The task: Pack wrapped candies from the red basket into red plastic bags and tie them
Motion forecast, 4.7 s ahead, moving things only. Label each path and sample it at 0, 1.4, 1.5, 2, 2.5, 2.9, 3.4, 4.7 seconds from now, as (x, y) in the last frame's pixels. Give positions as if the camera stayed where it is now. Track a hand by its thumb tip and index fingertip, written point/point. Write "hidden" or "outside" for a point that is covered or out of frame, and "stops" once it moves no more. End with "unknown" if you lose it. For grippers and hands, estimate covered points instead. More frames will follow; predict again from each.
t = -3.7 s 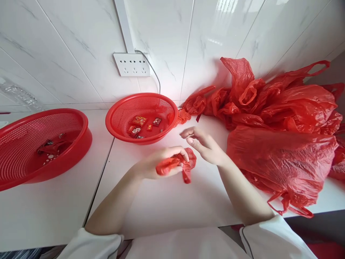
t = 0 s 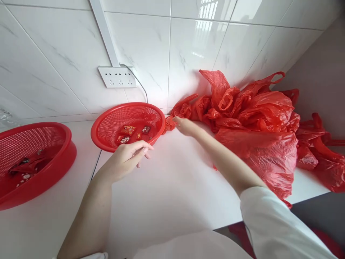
red plastic bag: (170, 124) (164, 173) (165, 172) (161, 167) (148, 166) (152, 178) (151, 168) (148, 176)
red plastic basket: (128, 127) (128, 127) (128, 127) (128, 127) (128, 127) (128, 127) (128, 127) (128, 119)
dark red wrapped candy: (146, 130) (146, 130) (146, 130) (146, 130) (146, 130) (146, 130) (146, 130) (153, 130)
left hand: (148, 149)/(152, 150) (148, 157)/(144, 177) (151, 163)/(146, 179) (158, 175)/(158, 147) (117, 144)/(117, 150) (147, 179)/(147, 170) (137, 185)/(141, 164) (130, 158)/(130, 156)
right hand: (179, 126)/(175, 120) (186, 138)/(192, 152) (175, 159)/(184, 165) (173, 168)/(163, 161) (172, 172)/(179, 174) (174, 177)/(172, 180) (166, 159)/(171, 160) (158, 135)/(154, 135)

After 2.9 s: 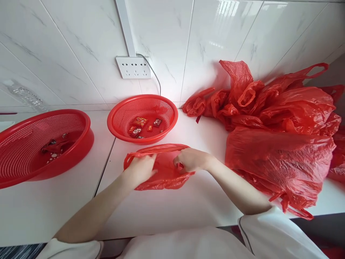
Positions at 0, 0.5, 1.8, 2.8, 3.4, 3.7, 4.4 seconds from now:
red plastic bag: (162, 168) (161, 158) (157, 166) stops
red plastic basket: (143, 119) (143, 119) (143, 107) (137, 103) (143, 108) (145, 105) (153, 106)
orange candy packet: (140, 122) (140, 122) (145, 119) (149, 127) (153, 128) (152, 128) (155, 131)
dark red wrapped candy: (157, 122) (157, 122) (165, 121) (162, 124) (167, 126) stops
left hand: (157, 168)/(157, 160) (147, 172)/(151, 154) (142, 146)/(141, 145) (141, 147)/(139, 140) (142, 149)/(145, 146) (142, 149)/(141, 142) (144, 151)/(144, 146)
right hand: (184, 169)/(181, 172) (177, 151)/(181, 153) (171, 127)/(166, 126) (159, 151)/(155, 149) (156, 145)/(157, 145) (155, 149)/(152, 142) (159, 140)/(162, 122)

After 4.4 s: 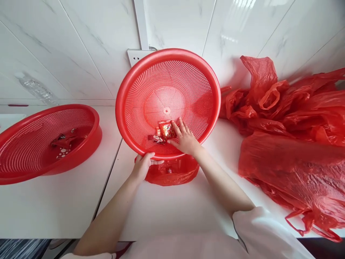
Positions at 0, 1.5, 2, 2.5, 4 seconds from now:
red plastic basket: (168, 104) (157, 105) (169, 101) (158, 100) (141, 87)
orange candy packet: (166, 130) (172, 171) stops
red and black wrapped candy: hidden (157, 139) (163, 150) (169, 153) (169, 153)
left hand: (155, 151)/(154, 146) (150, 148)/(153, 142) (151, 148)/(154, 143) (146, 145)/(152, 143) (140, 148)/(141, 144)
right hand: (169, 141)/(173, 121) (172, 159)/(174, 154) (163, 161)/(156, 148) (178, 162)/(171, 167) (158, 224)/(151, 218)

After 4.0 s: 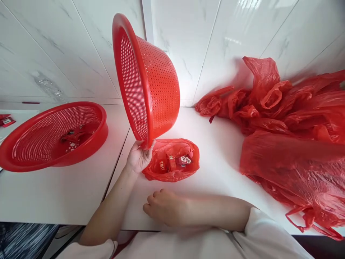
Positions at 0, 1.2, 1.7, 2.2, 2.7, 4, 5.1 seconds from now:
red plastic bag: (171, 160) (171, 160) (171, 160) (171, 160) (171, 161) (200, 156) (191, 156)
red plastic basket: (147, 85) hidden (67, 123) (56, 140) (62, 135) stops
red plastic basket: (55, 136) hidden (158, 116) (155, 114) stops

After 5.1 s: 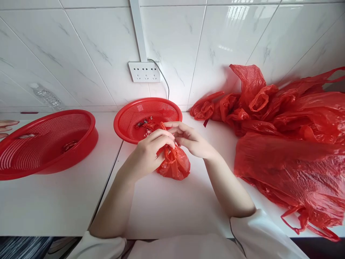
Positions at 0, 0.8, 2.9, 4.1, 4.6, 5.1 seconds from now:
red plastic bag: (174, 161) (178, 162) outside hidden hidden hidden
red plastic bag: (315, 114) (315, 114) (315, 114) (184, 145) (173, 138) (175, 130)
left hand: (166, 147)/(175, 149) (164, 136)/(169, 135) (147, 146)/(148, 141) (181, 148)/(171, 122) (171, 139)/(169, 131) (148, 126)/(153, 127)
right hand: (177, 141)/(165, 126) (210, 142)/(208, 150) outside (190, 144)/(189, 130) (184, 176)/(180, 136) (228, 125)/(223, 134)

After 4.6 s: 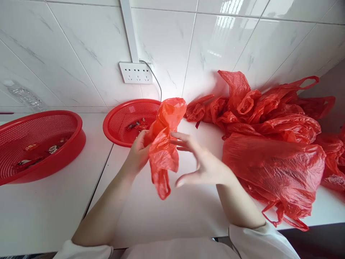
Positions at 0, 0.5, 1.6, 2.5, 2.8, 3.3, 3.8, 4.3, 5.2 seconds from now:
red plastic bag: (164, 142) (168, 134) (161, 159) (158, 169) (157, 171) (148, 164) (157, 169) stops
red plastic basket: (137, 123) (137, 123) (137, 123) (137, 123) (137, 123) (139, 124) (142, 125) (140, 110) hidden
left hand: (163, 143)/(161, 135) (139, 130)/(145, 130) (158, 169)/(165, 172) (142, 184)/(152, 161) (146, 173)/(152, 164) (127, 146)/(134, 154) (120, 136)/(123, 140) (129, 144)/(130, 137) unknown
right hand: (176, 180)/(172, 139) (218, 128)/(213, 136) (174, 165)/(179, 168) unknown

